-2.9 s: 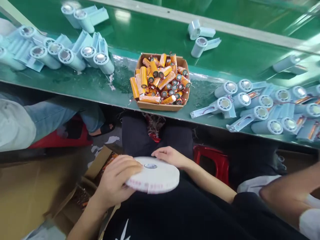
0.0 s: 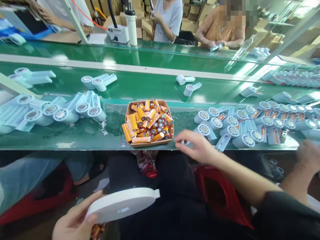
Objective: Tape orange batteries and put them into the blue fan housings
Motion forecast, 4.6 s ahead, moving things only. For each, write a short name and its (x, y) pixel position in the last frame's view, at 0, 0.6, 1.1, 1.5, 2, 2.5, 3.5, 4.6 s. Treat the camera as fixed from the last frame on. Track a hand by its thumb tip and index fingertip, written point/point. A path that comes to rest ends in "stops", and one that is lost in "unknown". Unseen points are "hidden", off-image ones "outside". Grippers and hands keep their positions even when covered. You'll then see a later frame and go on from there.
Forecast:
white double-sided tape roll: (122, 204) (153, 197) (156, 201) (150, 197) (153, 157) (158, 98) (158, 98) hidden
orange battery: hidden (154, 103) (170, 177) (175, 173) (253, 128) (252, 124) (242, 114) (178, 94)
light blue fan housing: (191, 89) (191, 89) (191, 89) (191, 89) (191, 89) (191, 89) (167, 99) (173, 96)
left hand: (95, 209)/(102, 194) (148, 180)/(149, 173) (161, 184)/(162, 183) (153, 177)/(153, 175) unknown
right hand: (174, 143)/(171, 143) (154, 116)/(150, 120) (168, 183)/(167, 181) (171, 175)/(168, 170) (268, 125)/(256, 118) (253, 121)/(253, 118) (238, 109)/(252, 99) (176, 98)/(174, 92)

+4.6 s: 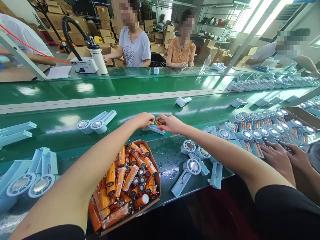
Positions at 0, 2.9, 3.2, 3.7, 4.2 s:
white double-sided tape roll: hidden (54, 234) (49, 239) hidden hidden
orange battery: (159, 123) (173, 151) stops
light blue fan housing: (154, 128) (164, 147) stops
left hand: (151, 124)/(152, 125) outside/(69, 236) outside/(65, 223) unknown
right hand: (158, 129)/(155, 123) (157, 210)/(146, 210) outside outside (123, 215)/(131, 199)

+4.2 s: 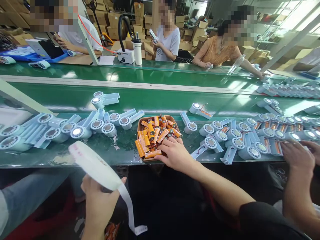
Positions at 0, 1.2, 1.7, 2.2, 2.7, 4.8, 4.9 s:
white double-sided tape roll: hidden (149, 145) (153, 134) (153, 134) (153, 134) (153, 134) (156, 133)
orange battery: hidden (255, 99) (248, 121) (200, 100) hidden hidden hidden
light blue fan housing: (189, 125) (189, 125) (183, 117) (177, 110) (177, 110) (198, 99) (196, 99)
right hand: (155, 156)/(159, 150) (239, 104)/(233, 101) (247, 123)/(246, 116) (195, 103)/(195, 98) (179, 114)/(177, 112) (183, 105)/(184, 104) (183, 106)/(183, 106)

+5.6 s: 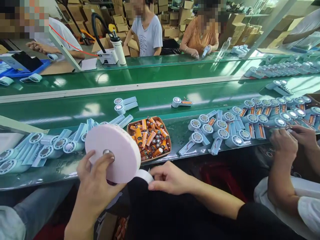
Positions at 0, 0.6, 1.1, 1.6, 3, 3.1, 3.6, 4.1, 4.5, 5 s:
white double-sided tape roll: (112, 153) (100, 163) (115, 157) (119, 158) (145, 127) (145, 127) (145, 127) (139, 130) (113, 145) (106, 144)
orange battery: hidden hidden (149, 133) (156, 131) (185, 101) (166, 102) (172, 103) (178, 103) stops
light blue fan housing: (123, 108) (123, 108) (123, 108) (123, 108) (145, 112) (146, 112) (150, 111) (168, 106) stops
left hand: (120, 171)/(111, 155) (118, 175)/(102, 162) (119, 174)/(121, 155) (136, 172)/(129, 155) unknown
right hand: (147, 196)/(147, 185) (140, 140)/(137, 137) (143, 141)/(138, 128) (152, 136)/(154, 124) (178, 102)/(182, 94) (164, 103)/(166, 98) (150, 115)/(150, 115) (179, 118)/(176, 120) (145, 126)/(140, 128) (153, 166)/(151, 161)

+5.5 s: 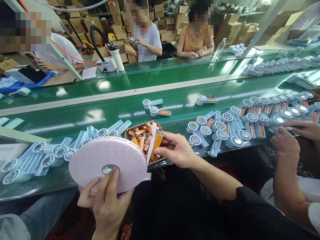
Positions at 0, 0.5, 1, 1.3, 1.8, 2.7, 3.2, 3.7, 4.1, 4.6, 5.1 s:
white double-sided tape roll: (108, 165) (113, 168) (143, 146) (143, 146) (143, 146) (143, 146) (145, 148) (102, 152) (111, 165) (126, 153) (119, 157)
orange battery: (157, 144) (156, 144) (177, 115) (176, 112) (169, 99) (166, 104) (186, 98) stops
light blue fan housing: (150, 103) (150, 103) (150, 103) (160, 98) (160, 102) (161, 102) (179, 97) stops
left hand: (127, 180)/(116, 172) (135, 182)/(130, 173) (150, 116)/(148, 118) (159, 104)/(160, 101) (158, 107)/(159, 108) (167, 99)/(165, 100) (139, 173)/(151, 149) (126, 170)/(111, 153) (128, 179)/(115, 163) (132, 170)/(129, 156) (120, 174)/(120, 159)
right hand: (154, 154)/(145, 143) (156, 137)/(152, 130) (173, 121)/(174, 109) (173, 116)/(180, 108) (169, 101)/(171, 97) (167, 108)/(164, 107) (176, 131)/(173, 133) (158, 239)/(165, 229) (162, 139)/(159, 136) (150, 129)/(146, 125) (142, 123)/(141, 121)

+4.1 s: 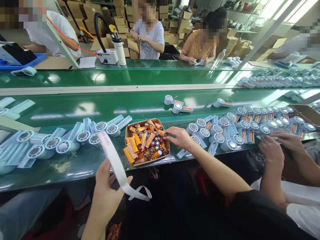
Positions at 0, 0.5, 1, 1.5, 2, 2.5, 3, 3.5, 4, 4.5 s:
white double-sided tape roll: (112, 159) (129, 148) (122, 151) (118, 145) (115, 153) (128, 149) (142, 139) stops
orange battery: hidden hidden (152, 126) (158, 134) (167, 131) (164, 136) (192, 112) (169, 97) (155, 101) hidden
light blue fan housing: (117, 128) (117, 128) (117, 128) (117, 128) (117, 128) (117, 128) (120, 124) (144, 105) (147, 105) (149, 106)
left hand: (129, 174)/(115, 158) (133, 166)/(132, 150) (120, 169)/(123, 153) (120, 161)/(124, 146) (123, 165)/(123, 152) (138, 163)/(134, 149) (125, 125)/(126, 124) (137, 111)/(142, 111) unknown
right hand: (163, 137)/(161, 133) (153, 125)/(148, 121) (148, 119)/(145, 117) (154, 131)/(148, 124) (165, 125)/(160, 118) (158, 143)/(160, 128) (188, 116)/(195, 105) (167, 101)/(169, 94) (153, 103)/(151, 99) (150, 112)/(149, 109)

